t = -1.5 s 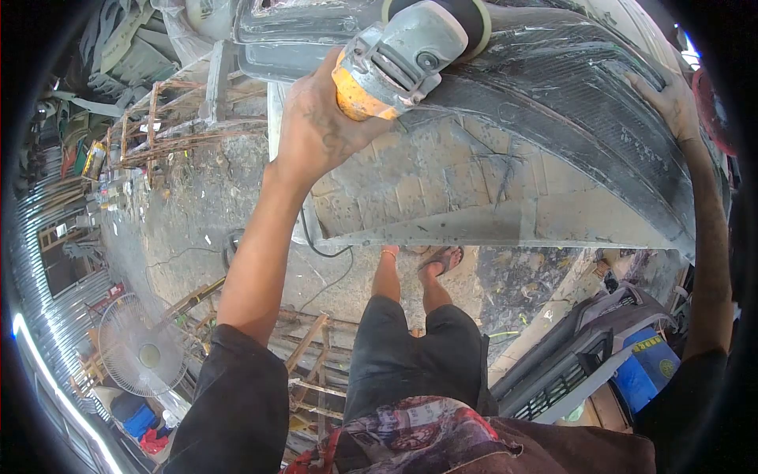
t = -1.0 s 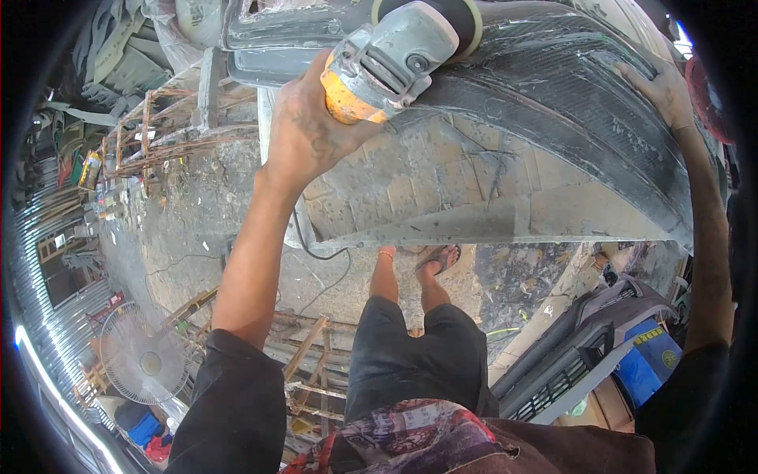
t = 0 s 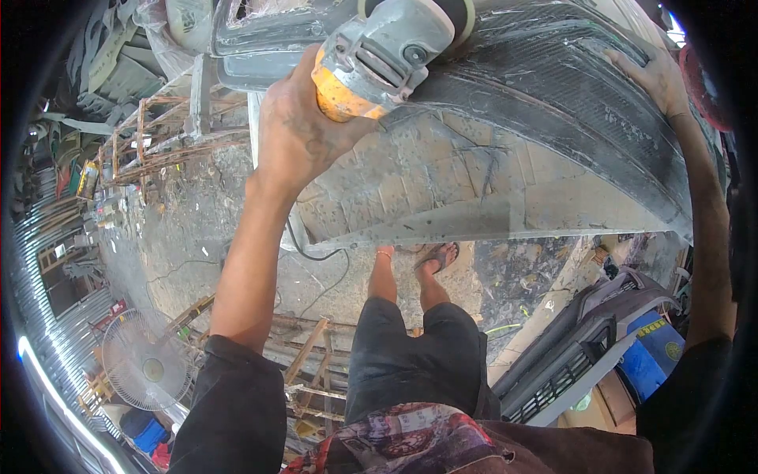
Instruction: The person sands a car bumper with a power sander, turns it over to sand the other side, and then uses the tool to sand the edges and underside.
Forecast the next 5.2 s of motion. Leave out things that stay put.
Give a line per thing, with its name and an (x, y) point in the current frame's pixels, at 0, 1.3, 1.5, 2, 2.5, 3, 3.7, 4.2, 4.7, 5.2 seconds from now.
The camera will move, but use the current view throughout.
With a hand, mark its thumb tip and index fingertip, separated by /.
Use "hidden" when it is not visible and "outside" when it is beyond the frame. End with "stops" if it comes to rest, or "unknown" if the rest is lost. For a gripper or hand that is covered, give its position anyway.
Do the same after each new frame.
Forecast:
orange and silver power sander: (370, 68) (374, 66) (387, 69) (387, 69) (325, 61) (341, 75) (359, 67) (288, 89) (261, 96) (274, 152)
left hand: (367, 112)/(350, 64) (374, 111)/(342, 60) (380, 116)/(357, 66) (380, 114)/(357, 65) (347, 106)/(315, 64) (358, 120)/(324, 72) (364, 110)/(339, 67) (315, 119)/(286, 88) (304, 118)/(274, 96) (296, 177)/(272, 155)

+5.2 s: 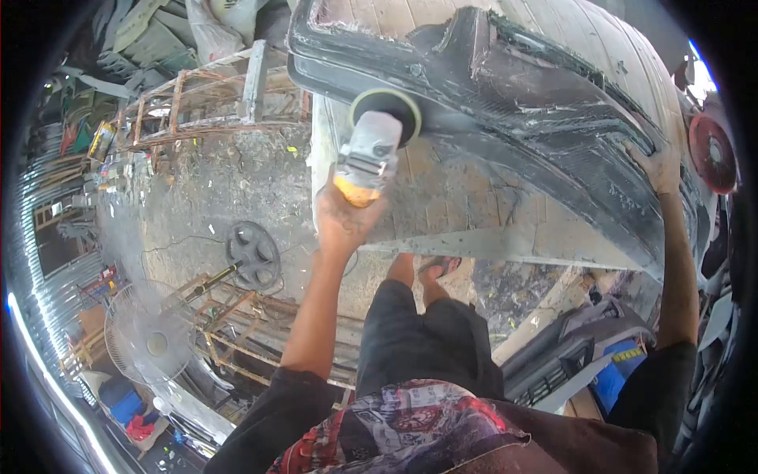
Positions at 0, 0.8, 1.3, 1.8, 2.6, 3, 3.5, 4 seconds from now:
orange and silver power sander: (366, 169) (301, 198) (373, 333) (379, 383) (485, 402) (550, 402) (530, 459) (501, 464)
dark grey car bumper: (583, 154) (591, 166) (642, 193) (685, 248) (663, 223) (692, 235) (644, 203) (617, 176)
left hand: (385, 196)/(362, 171) (344, 221)/(330, 200) (379, 326)/(362, 293) (389, 384)/(370, 350) (494, 406)/(478, 369) (559, 404)/(545, 372) (539, 463)/(518, 445) (507, 465)/(492, 448)
right hand: (628, 145)/(637, 117) (633, 151)/(641, 124) (684, 141)/(662, 124) (631, 318)/(626, 295) (669, 228)/(672, 209) (697, 215)/(695, 197) (658, 125)/(635, 107) (638, 118)/(616, 95)

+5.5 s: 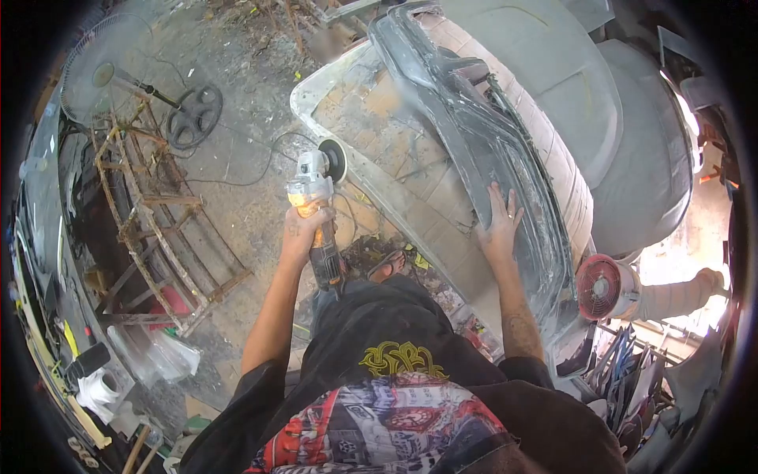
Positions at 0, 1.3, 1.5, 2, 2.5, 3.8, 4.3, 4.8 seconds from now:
orange and silver power sander: (313, 196) (363, 220) (343, 199) (322, 135) (401, 149) (492, 164) (494, 170) (501, 180)
dark grey car bumper: (497, 166) (524, 226) (524, 226) (558, 202) (593, 220) (593, 214) (592, 218) (596, 222)
left hand: (330, 212)/(327, 207) (386, 237)/(378, 228) (364, 216)/(357, 207) (332, 168)/(331, 158) (399, 181)/(397, 170) (491, 201)/(477, 169) (487, 204)/(473, 176) (492, 214)/(489, 181)
right hand: (480, 226)/(492, 189) (479, 261)/(467, 249) (498, 250)/(491, 234) (559, 258)/(561, 231) (568, 282)/(569, 243) (568, 236)/(569, 214) (573, 238)/(572, 214) (574, 237)/(575, 213)

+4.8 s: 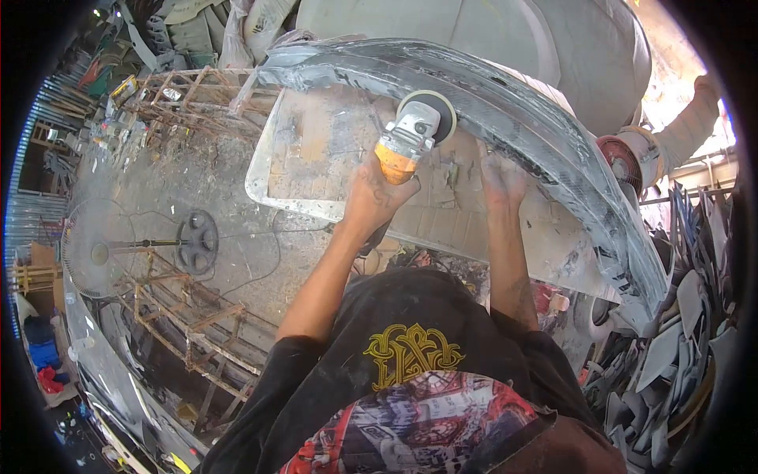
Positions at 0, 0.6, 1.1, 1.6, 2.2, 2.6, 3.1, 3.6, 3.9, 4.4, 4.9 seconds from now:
orange and silver power sander: (403, 148) (400, 144) (377, 132) (361, 128) (370, 132) (342, 120) (355, 127) (369, 131) (332, 114) (333, 119) (337, 119)
dark grey car bumper: (509, 113) (503, 107) (487, 96) (477, 96) (472, 95) (457, 89) (454, 90) (453, 87) (443, 84) stops
left hand: (414, 182)/(396, 156) (411, 176)/(394, 154) (393, 162)/(374, 146) (378, 156)/(361, 144) (389, 162)/(371, 144) (364, 146)/(346, 133) (371, 151)/(358, 137) (381, 158)/(366, 138) (351, 135)/(341, 124) stops

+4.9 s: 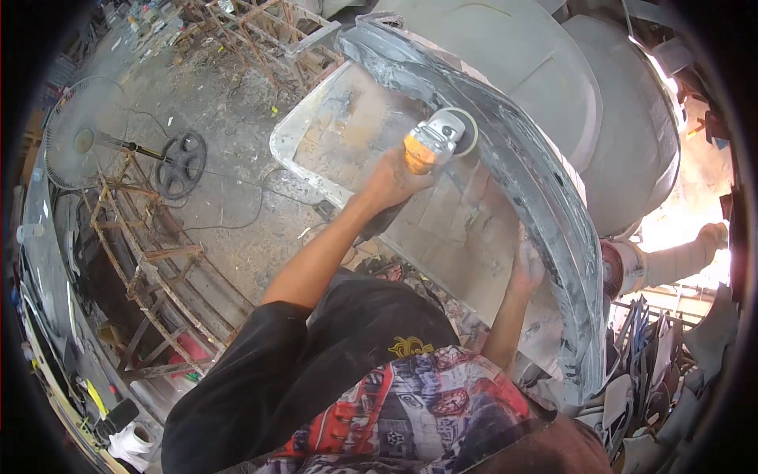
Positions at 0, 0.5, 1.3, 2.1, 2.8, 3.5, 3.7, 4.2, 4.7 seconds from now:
orange and silver power sander: (426, 146) (384, 107) (401, 123) (389, 105) (371, 102) (384, 111) (385, 106) (387, 109) (394, 114)
dark grey car bumper: (533, 169) (525, 163) (521, 165) (525, 167) (512, 149) stops
left hand: (431, 173)/(423, 152) (399, 130)/(388, 126) (413, 151)/(401, 134) (405, 132)/(393, 113) (381, 126)/(372, 115) (388, 136)/(377, 124) (389, 130)/(382, 118) (390, 134)/(384, 123) (395, 140)/(390, 128)
right hand: (550, 240)/(546, 216) (551, 239)/(547, 215) (551, 240)/(546, 216) (553, 239)/(546, 215) (573, 275)/(571, 230) (574, 238)/(566, 227) stops

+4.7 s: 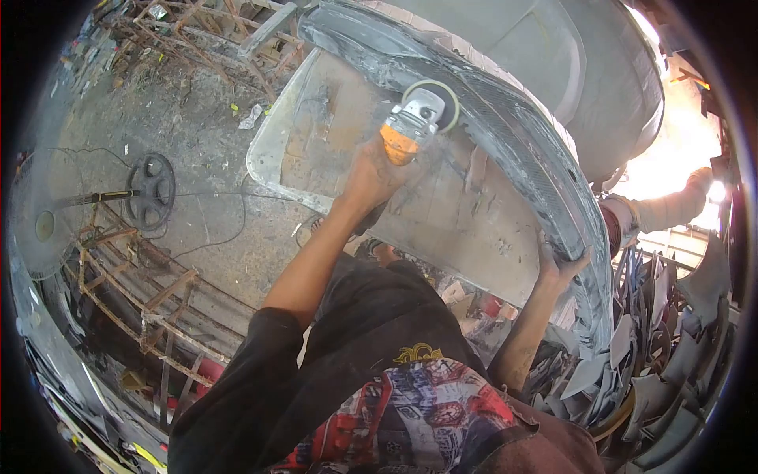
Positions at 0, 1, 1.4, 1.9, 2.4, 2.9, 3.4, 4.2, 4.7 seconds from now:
orange and silver power sander: (406, 130) (364, 108) (386, 112) (377, 109) (342, 99) (348, 101) (365, 102) (336, 97) (349, 101)
dark grey car bumper: (523, 142) (518, 136) (518, 137) (516, 132) (512, 129) stops
left hand: (415, 165)/(403, 146) (380, 139)/(368, 119) (400, 145)/(387, 124) (392, 142)/(377, 124) (359, 126)/(345, 112) (364, 128)/(350, 114) (380, 132)/(364, 116) (356, 122)/(345, 113) (366, 126)/(353, 112)

